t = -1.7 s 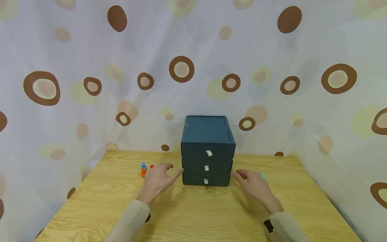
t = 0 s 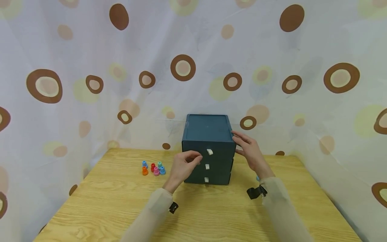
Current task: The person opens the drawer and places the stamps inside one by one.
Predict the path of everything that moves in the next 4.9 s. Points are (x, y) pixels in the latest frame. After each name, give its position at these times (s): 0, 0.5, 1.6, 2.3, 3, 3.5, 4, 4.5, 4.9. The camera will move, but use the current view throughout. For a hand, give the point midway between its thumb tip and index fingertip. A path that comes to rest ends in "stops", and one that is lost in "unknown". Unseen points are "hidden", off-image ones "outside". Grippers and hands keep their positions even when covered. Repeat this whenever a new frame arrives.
dark teal drawer with white pull tab: (209, 150) (209, 150) (209, 152) (209, 156) (210, 159) (210, 162) (210, 164) stops
left hand: (207, 155) (211, 151) (215, 155) (215, 160) (217, 167) (216, 172) (215, 175) stops

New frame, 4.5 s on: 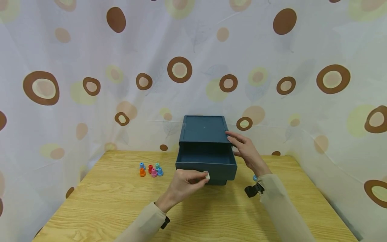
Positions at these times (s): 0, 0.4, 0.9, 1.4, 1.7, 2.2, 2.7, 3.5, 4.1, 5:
left hand: (212, 176) (212, 176) (206, 176) (192, 177) (183, 177) (174, 170) (167, 162) (160, 159) (160, 161) (163, 170)

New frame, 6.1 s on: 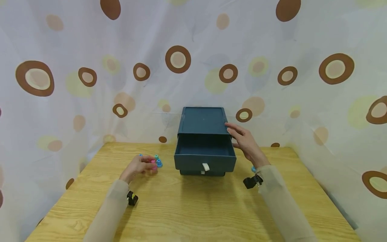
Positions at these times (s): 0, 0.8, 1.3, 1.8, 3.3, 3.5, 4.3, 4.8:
pink stamp: (154, 165) (155, 152) (157, 142) (162, 137) (184, 136) (186, 137) (192, 145) (193, 145)
left hand: (162, 160) (163, 148) (165, 138) (169, 134) (190, 133) (193, 134) (199, 142) (199, 142)

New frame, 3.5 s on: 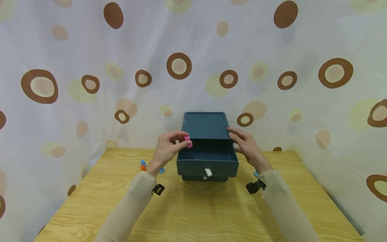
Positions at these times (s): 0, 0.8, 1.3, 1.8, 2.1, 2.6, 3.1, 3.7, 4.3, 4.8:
pink stamp: (188, 142) (194, 149) (194, 150) (193, 154) stops
left hand: (194, 139) (201, 146) (201, 147) (200, 145) (198, 142) (189, 137) (180, 142) (170, 148) (167, 157) (167, 160)

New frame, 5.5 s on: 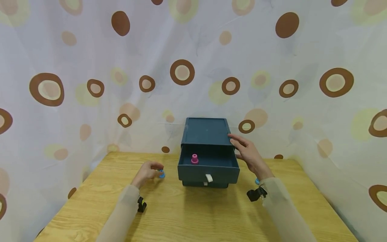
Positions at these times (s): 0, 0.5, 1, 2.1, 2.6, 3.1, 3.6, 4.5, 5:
blue stamp: (162, 174) (163, 177) (164, 175) (166, 150) (170, 147) (175, 141) (184, 140) (197, 144) (203, 149)
left hand: (169, 167) (169, 171) (170, 169) (173, 147) (176, 143) (181, 138) (189, 137) (203, 141) (209, 146)

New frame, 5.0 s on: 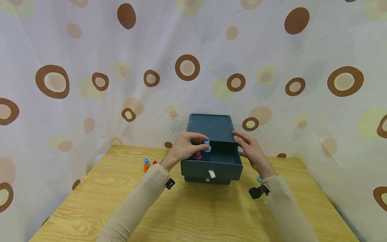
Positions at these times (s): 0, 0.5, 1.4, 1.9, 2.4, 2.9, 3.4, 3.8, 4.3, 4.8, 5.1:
blue stamp: (207, 146) (209, 148) (208, 152) (207, 156) stops
left hand: (213, 143) (215, 146) (214, 148) (213, 146) (209, 142) (197, 138) (190, 138) (183, 141) (179, 148) (173, 153) (170, 155)

